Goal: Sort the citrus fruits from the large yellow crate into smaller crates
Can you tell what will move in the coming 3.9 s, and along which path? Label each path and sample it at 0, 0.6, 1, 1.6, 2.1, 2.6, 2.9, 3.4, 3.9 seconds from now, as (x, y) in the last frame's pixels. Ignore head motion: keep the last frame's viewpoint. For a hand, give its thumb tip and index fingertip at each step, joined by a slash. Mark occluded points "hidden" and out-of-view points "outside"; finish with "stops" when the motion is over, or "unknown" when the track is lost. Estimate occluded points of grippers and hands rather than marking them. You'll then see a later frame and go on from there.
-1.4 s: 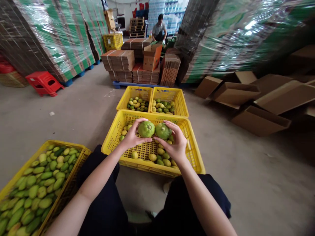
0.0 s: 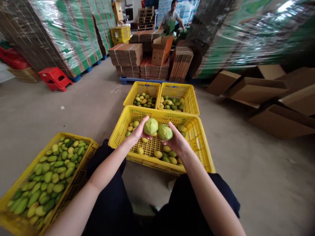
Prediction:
large light green citrus fruit: (151, 127) (153, 127) (155, 123) (154, 121) (146, 125) (149, 125) (150, 129) (164, 129) (177, 123)
smaller dark green citrus fruit: (165, 132) (167, 131) (173, 125) (173, 125) (170, 130) (170, 129) (163, 127) (159, 124) (155, 122)
left hand: (150, 114)/(157, 126) (152, 115)/(156, 127) (157, 122)/(155, 116) (152, 121)/(154, 112) (144, 113)/(149, 116) (146, 113)/(151, 115) (147, 117)/(154, 118) (157, 119)/(163, 120) (159, 121)/(155, 117)
right hand: (167, 121)/(161, 129) (170, 122)/(166, 127) (165, 128)/(177, 120) (177, 124)/(174, 117) (172, 120)/(170, 122) (169, 122)/(168, 122) (160, 126)/(164, 116) (160, 129)/(159, 122) (169, 125)/(172, 121)

